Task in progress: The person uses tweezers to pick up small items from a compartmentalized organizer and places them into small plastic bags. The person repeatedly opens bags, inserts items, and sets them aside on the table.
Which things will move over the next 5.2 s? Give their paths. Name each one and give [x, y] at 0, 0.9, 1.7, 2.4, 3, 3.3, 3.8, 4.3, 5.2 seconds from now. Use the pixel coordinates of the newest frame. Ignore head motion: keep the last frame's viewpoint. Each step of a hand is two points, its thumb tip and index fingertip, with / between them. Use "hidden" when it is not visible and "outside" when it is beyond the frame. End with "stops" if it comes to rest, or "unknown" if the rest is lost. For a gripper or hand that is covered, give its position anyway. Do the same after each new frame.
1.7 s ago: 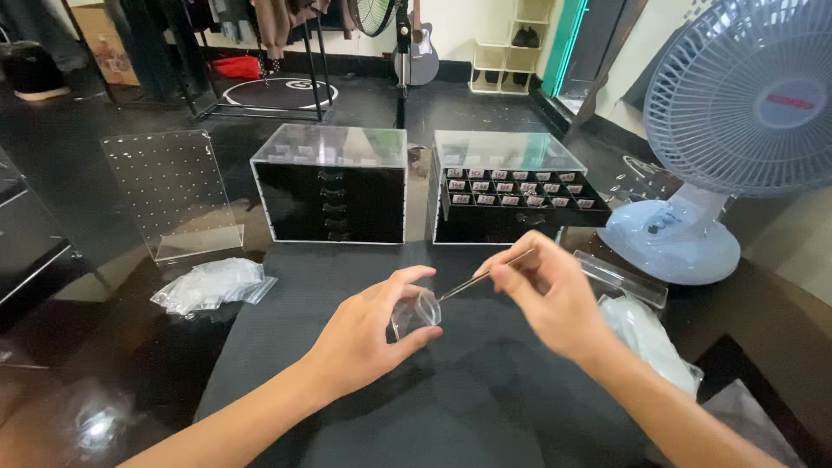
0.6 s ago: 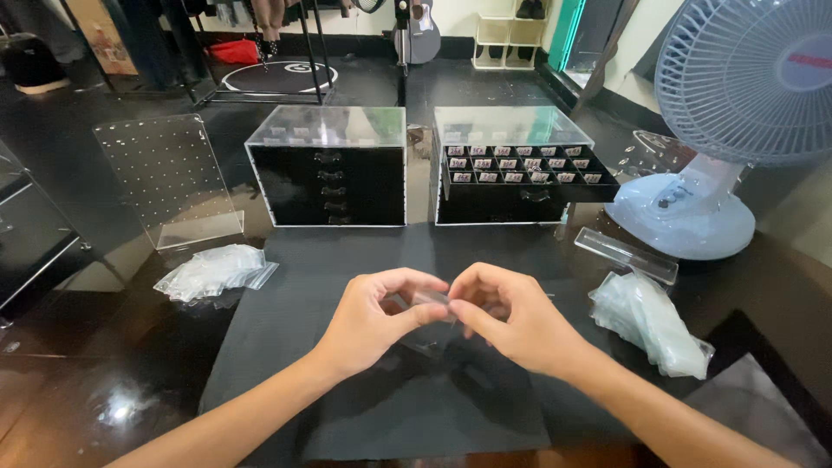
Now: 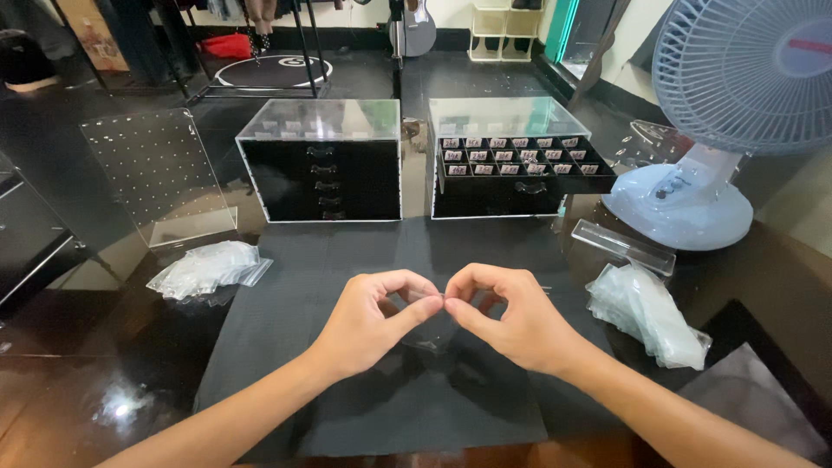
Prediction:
small clear zip bag: [434, 322] [441, 317] [442, 315] [239, 247] hidden hidden hidden hidden hidden
small clear zip bag: hidden hidden hidden hidden [651, 281] [501, 303] [441, 314] [441, 329] [423, 307]
left hand: [437, 301]/[442, 303] [437, 299]/[443, 305] [433, 292]/[440, 304] [237, 223]/[248, 222] [346, 259]/[351, 244] [436, 312]/[440, 284] [425, 304]/[433, 305] [435, 310]/[438, 306] [436, 317]/[443, 281]
right hand: [450, 304]/[446, 307] [458, 302]/[456, 305] [460, 290]/[462, 302] [624, 268]/[633, 276] [639, 273]/[667, 271] [501, 276]/[500, 282] [459, 285]/[447, 306] [447, 310]/[445, 320] [481, 274]/[474, 272]

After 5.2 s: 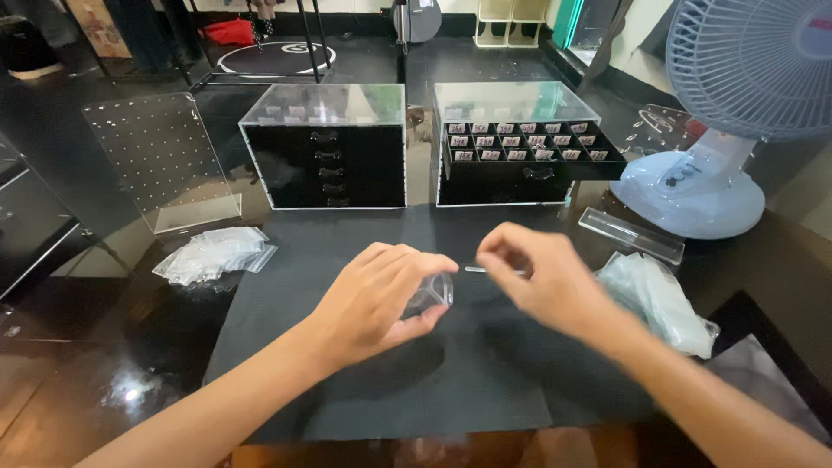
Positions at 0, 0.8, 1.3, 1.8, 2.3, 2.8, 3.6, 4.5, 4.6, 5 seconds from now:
metal tweezers: [504, 272] [499, 251] [508, 239] [484, 282] [601, 150] [602, 132] [596, 135] [593, 139] [586, 140] [593, 139]
small clear zip bag: [428, 294] [423, 284] [425, 287] [428, 293] [420, 278] [423, 284] stops
left hand: [441, 303]/[449, 267] [438, 301]/[443, 253] [445, 306]/[450, 253] [447, 311]/[454, 260] [440, 297]/[440, 235] [437, 305]/[444, 247] [438, 308]/[445, 251] stops
right hand: [487, 261]/[480, 259] [495, 258]/[492, 240] [504, 243]/[503, 231] [462, 289]/[450, 279] [607, 144]/[607, 141] [599, 129]/[605, 132] [599, 130]/[605, 135] [591, 133]/[598, 136] [585, 136]/[590, 140] [592, 132]/[596, 137]

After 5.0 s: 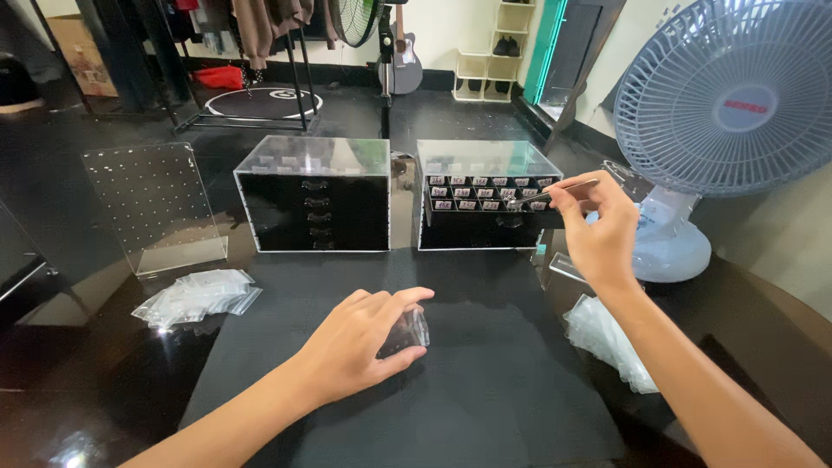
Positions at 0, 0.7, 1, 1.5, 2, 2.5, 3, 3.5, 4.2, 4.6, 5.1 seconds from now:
metal tweezers: [554, 194] [468, 274] [484, 246] hidden hidden hidden hidden hidden hidden [489, 324] [489, 324]
small clear zip bag: [406, 329] [401, 319] [400, 324] [419, 331] [425, 345] [429, 348] [429, 346] [428, 341] [428, 332] [256, 266] hidden
left hand: [420, 352]/[428, 297] [423, 337]/[418, 279] [415, 325]/[412, 296] [416, 314]/[416, 303] [419, 327]/[423, 327] [425, 333]/[425, 337] [423, 321]/[427, 326] [419, 325]/[425, 330] [417, 316]/[419, 316] [257, 250]/[270, 249] [286, 269]/[289, 260]
right hand: [553, 188]/[556, 193] [468, 271]/[470, 272] [481, 271]/[477, 258] [440, 321]/[434, 313] [437, 329]/[437, 331] [441, 335]/[442, 338] [440, 328]/[440, 331] [440, 325]/[438, 328] [450, 307]/[436, 310] [569, 287]/[595, 319] [613, 304]/[610, 308]

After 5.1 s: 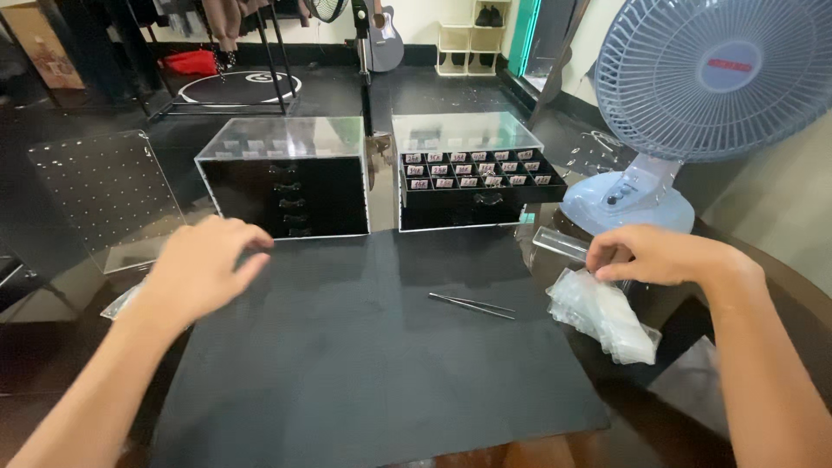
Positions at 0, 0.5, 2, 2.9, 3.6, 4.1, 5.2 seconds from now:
small clear zip bag: hidden [613, 273] [597, 260] [515, 286] [405, 301] [424, 334] [419, 306]
left hand: [261, 258]/[265, 249] [328, 296]/[332, 294] [331, 305]/[333, 298] [379, 314]/[375, 301] [391, 302]/[395, 300] [413, 313]/[428, 323] [403, 320]/[411, 295]
right hand: [599, 275]/[595, 280] [608, 252]/[606, 263] [607, 265]/[591, 245] [522, 259]/[524, 241] [468, 284]/[475, 291] [435, 331]/[435, 337] [461, 276]/[451, 277]

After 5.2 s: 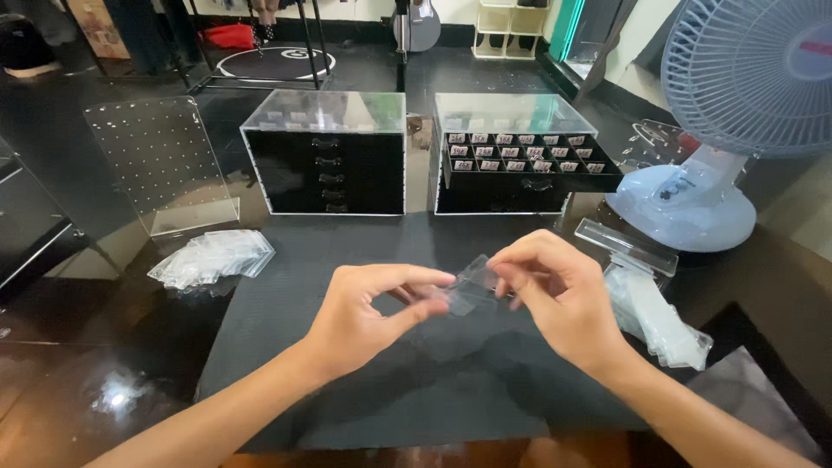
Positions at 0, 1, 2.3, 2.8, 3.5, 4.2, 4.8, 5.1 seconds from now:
small clear zip bag: [458, 294] [438, 282] [454, 288] [465, 290] [455, 305] [455, 306] [452, 335] [442, 340]
left hand: [441, 306]/[451, 282] [446, 296]/[446, 309] [427, 279]/[439, 280] [436, 295]/[442, 291] [452, 320]/[448, 308] [433, 292]/[457, 292] [448, 312]/[452, 308] [439, 312]/[441, 326]
right hand: [503, 266]/[492, 266] [472, 308]/[478, 312] [476, 302]/[476, 261] [474, 301]/[470, 301] [468, 310]/[445, 309] [472, 300]/[470, 327] [463, 315]/[451, 326] [463, 324]/[455, 336]

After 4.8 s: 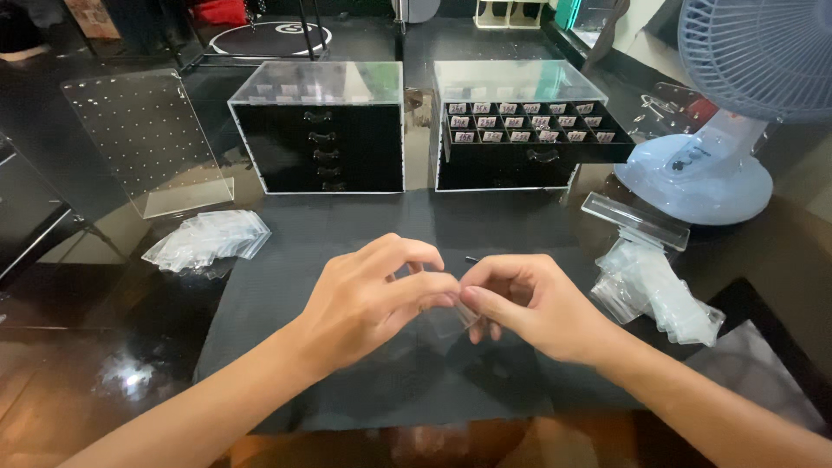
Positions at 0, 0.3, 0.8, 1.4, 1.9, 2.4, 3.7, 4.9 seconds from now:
metal tweezers: [503, 268] [503, 268] [503, 268] [503, 269] [545, 189] [614, 89] [589, 115] [592, 111]
small clear zip bag: [452, 316] [442, 320] [443, 312] [409, 266] [413, 277] [417, 279] [417, 286] [417, 287]
left hand: [448, 292]/[452, 288] [439, 292]/[441, 307] [464, 328]/[434, 301] [422, 274]/[419, 243] [431, 287]/[427, 260] [432, 290]/[429, 266] [434, 299]/[433, 273] [434, 301]/[433, 273]
right hand: [464, 294]/[451, 307] [464, 304]/[456, 316] [462, 295]/[466, 305] [512, 268]/[507, 268] [535, 220]/[532, 219] [611, 93]/[618, 88] [587, 115]/[592, 113] [594, 111]/[600, 110]

